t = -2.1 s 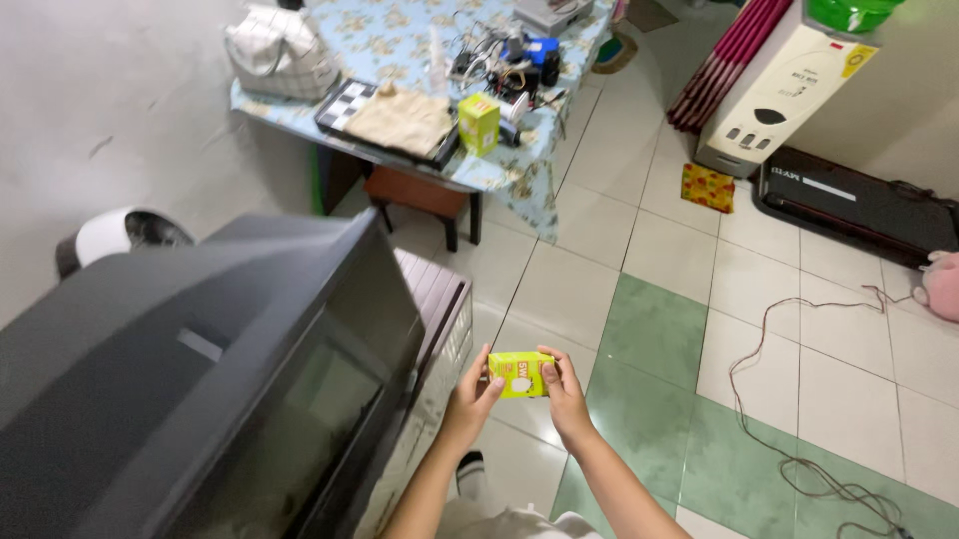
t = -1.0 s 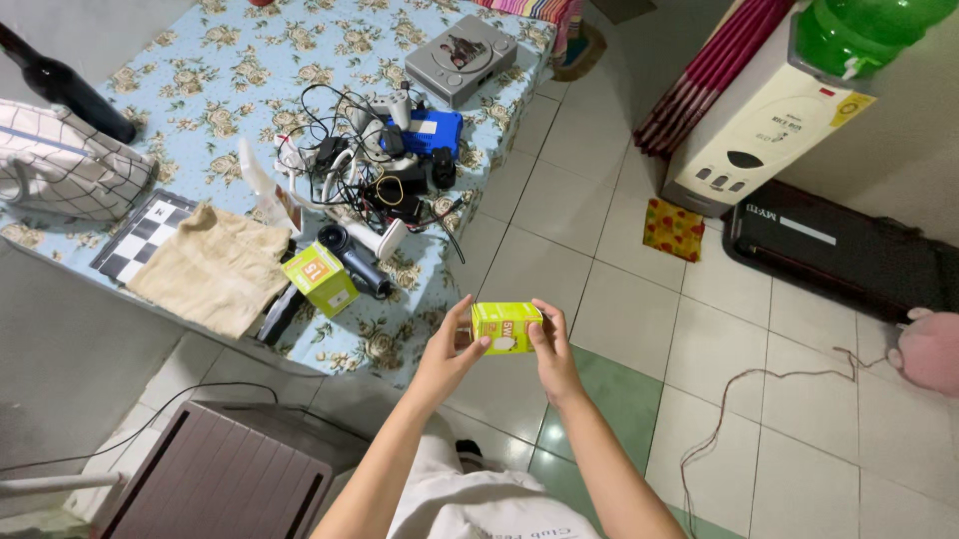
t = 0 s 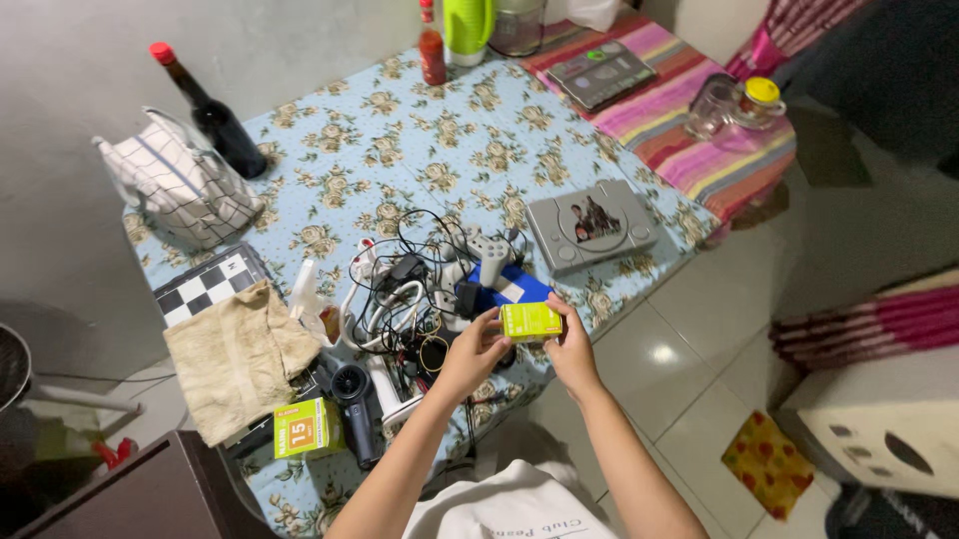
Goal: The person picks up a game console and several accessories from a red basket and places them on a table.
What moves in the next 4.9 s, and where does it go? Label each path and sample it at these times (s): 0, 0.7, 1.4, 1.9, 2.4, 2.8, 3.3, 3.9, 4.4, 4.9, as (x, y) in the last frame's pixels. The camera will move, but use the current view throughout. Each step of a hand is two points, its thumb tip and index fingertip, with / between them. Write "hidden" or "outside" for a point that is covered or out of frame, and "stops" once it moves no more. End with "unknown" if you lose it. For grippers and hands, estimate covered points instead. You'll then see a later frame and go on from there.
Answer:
small yellow-green box: (530, 320) (529, 282) (548, 262) (548, 262) hidden hidden hidden hidden hidden hidden
left hand: (506, 341)/(497, 311) (522, 306)/(490, 287) (418, 377)/(381, 358) outside outside outside outside unknown
right hand: (546, 343)/(547, 304) (535, 289)/(536, 264) (463, 280)/(461, 225) outside outside outside outside outside outside outside

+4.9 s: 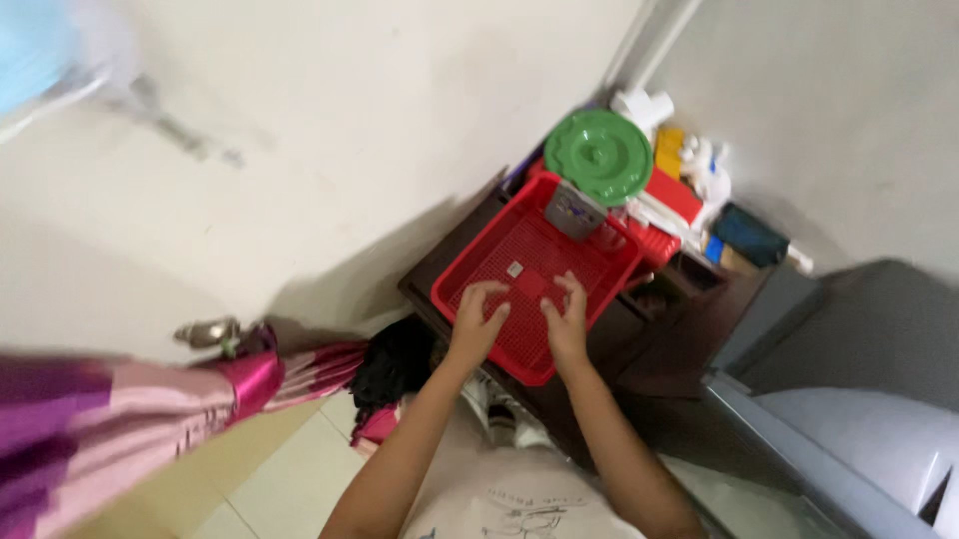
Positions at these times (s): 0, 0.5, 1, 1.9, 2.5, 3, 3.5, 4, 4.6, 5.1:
gray game cartridge with colorful label: (574, 211) (574, 211) (574, 211) (534, 257) (501, 348) (507, 439) outside outside outside outside
left hand: (505, 310)/(503, 293) (538, 224)/(538, 214) (562, 218)/(552, 196) (523, 233)/(520, 234) (476, 315)/(481, 315) (480, 397)/(486, 385) outside/(600, 532) outside outside outside
right hand: (544, 299)/(557, 278) (582, 243)/(598, 235) (589, 234)/(612, 225) (571, 246)/(562, 253) (542, 323)/(530, 329) (557, 417)/(542, 412) outside outside outside outside

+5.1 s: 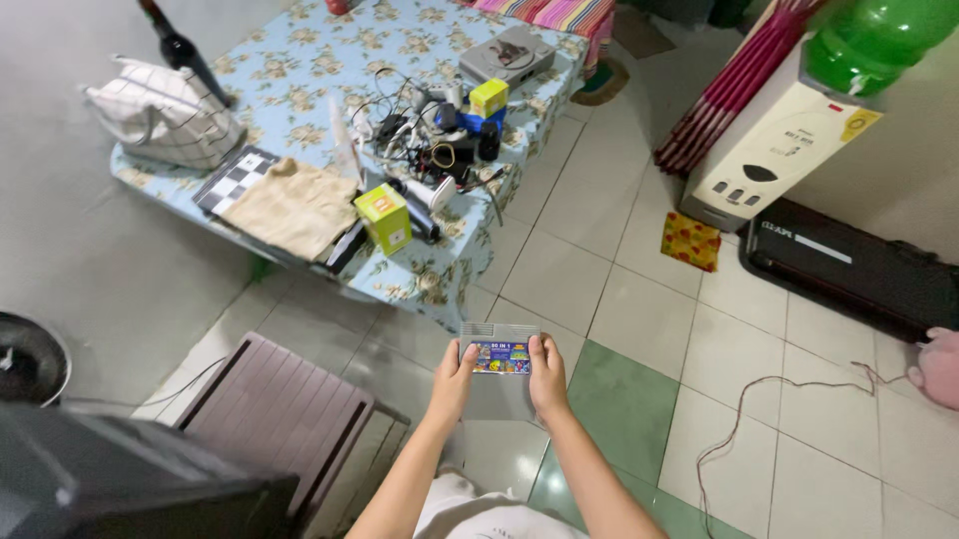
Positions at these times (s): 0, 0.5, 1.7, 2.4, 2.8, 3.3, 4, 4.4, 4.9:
gray game cartridge with colorful label: (499, 368) (534, 224) (471, 140) (473, 123) (473, 123) (473, 123) hidden hidden hidden
left hand: (473, 344)/(476, 340) (524, 219)/(515, 216) (469, 180)/(443, 182) (466, 165)/(440, 162) (454, 198)/(430, 194) (421, 446)/(391, 465) outside outside outside
right hand: (537, 337)/(524, 336) (566, 216)/(555, 223) (489, 147)/(485, 145) (483, 153)/(476, 140) (474, 159)/(465, 141) (421, 333)/(400, 315) outside outside outside

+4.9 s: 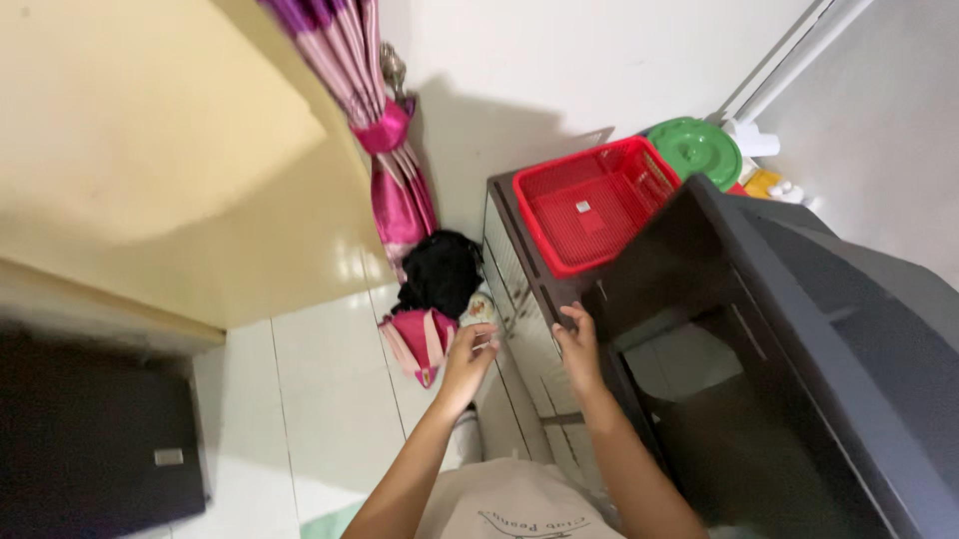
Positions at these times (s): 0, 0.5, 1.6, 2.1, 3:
red plastic basket: (592, 205) (592, 205) (599, 224) (584, 226) (492, 286)
left hand: (494, 345)/(493, 329) (496, 248)/(495, 239) (558, 174)/(559, 157) (547, 156)/(539, 168) (470, 224)/(476, 222)
right hand: (555, 325)/(563, 306) (552, 267)/(560, 263) (594, 262)/(623, 264) (601, 256)/(604, 262) (508, 347)/(514, 340)

